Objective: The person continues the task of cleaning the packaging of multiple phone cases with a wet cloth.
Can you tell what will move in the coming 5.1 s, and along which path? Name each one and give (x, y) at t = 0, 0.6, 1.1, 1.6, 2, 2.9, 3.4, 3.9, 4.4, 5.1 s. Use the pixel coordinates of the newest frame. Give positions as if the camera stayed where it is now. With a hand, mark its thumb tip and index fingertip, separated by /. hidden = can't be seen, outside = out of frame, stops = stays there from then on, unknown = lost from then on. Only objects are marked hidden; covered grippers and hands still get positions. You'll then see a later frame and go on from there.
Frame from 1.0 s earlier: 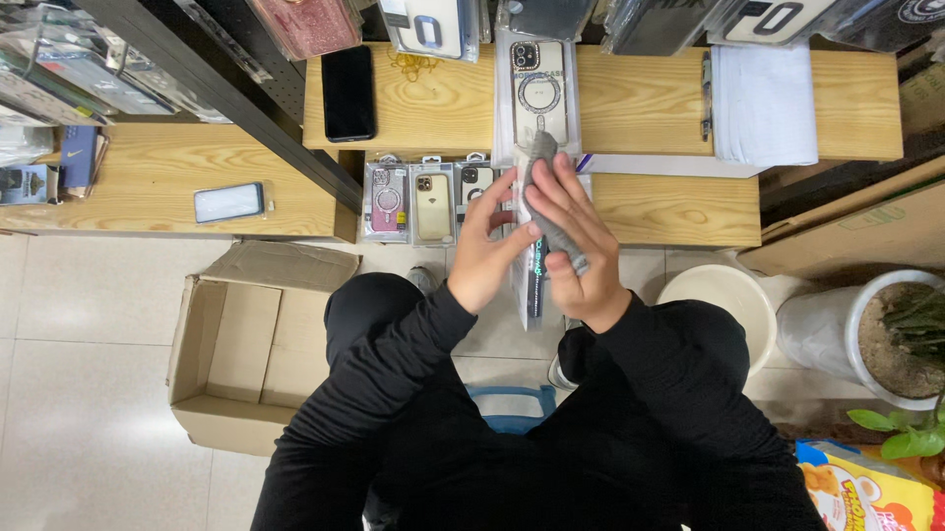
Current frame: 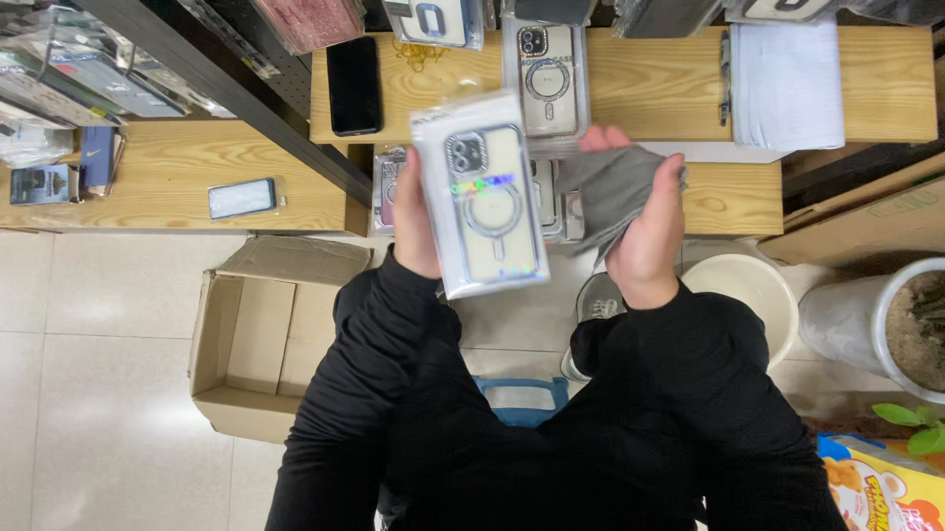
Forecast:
packaged blue-rimmed clear phone case: (480, 196) (517, 217) (453, 172) (464, 169) (491, 205) (466, 190) (500, 211) (527, 239) (427, 179) (538, 242)
gray cleaning cloth: (613, 192) (605, 193) (544, 267) (510, 254) (588, 212) (490, 270) (554, 221) (546, 182) (515, 255) (527, 217)
left hand: (417, 149)/(474, 132) (460, 168)/(503, 165) (394, 147)/(422, 137) (423, 151)/(412, 136) (461, 189)/(505, 171) (395, 168)/(459, 124) (451, 193)/(479, 126) (465, 191)/(528, 162) (346, 157)/(445, 118) (476, 185)/(542, 170)
right hand: (677, 166)/(607, 140) (658, 157)/(609, 143) (548, 281)/(515, 230) (535, 298)/(494, 265) (659, 176)/(640, 184) (471, 347)/(441, 298) (563, 281)/(546, 209) (519, 254)/(516, 179) (518, 296)/(501, 251) (514, 304)/(490, 234)

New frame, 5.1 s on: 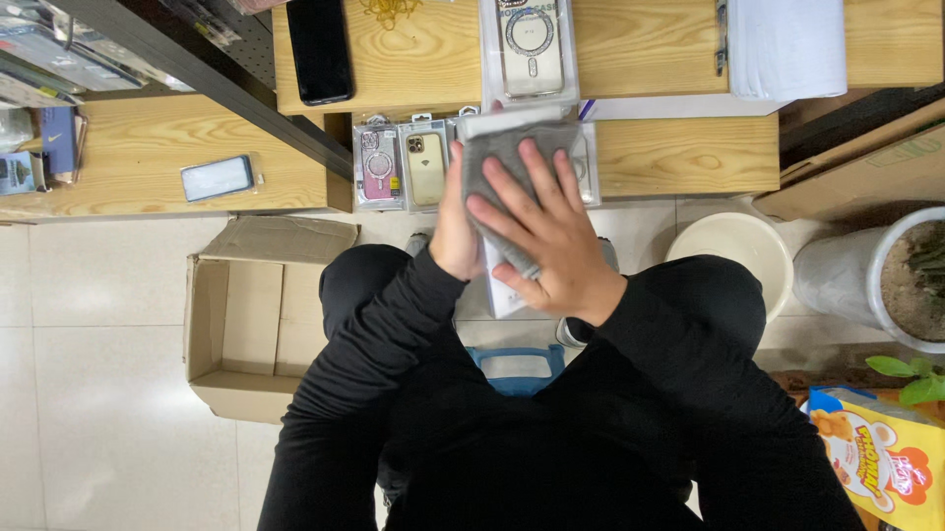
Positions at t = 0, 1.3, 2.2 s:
packaged blue-rimmed clear phone case: (523, 211) (446, 161) (446, 154)
gray cleaning cloth: (509, 184) (472, 238) (525, 201)
left hand: (454, 152)/(525, 133) (360, 137)/(399, 99) (360, 144)/(415, 89)
right hand: (499, 278)/(471, 205) (470, 326)/(441, 260) (522, 300)/(487, 223)

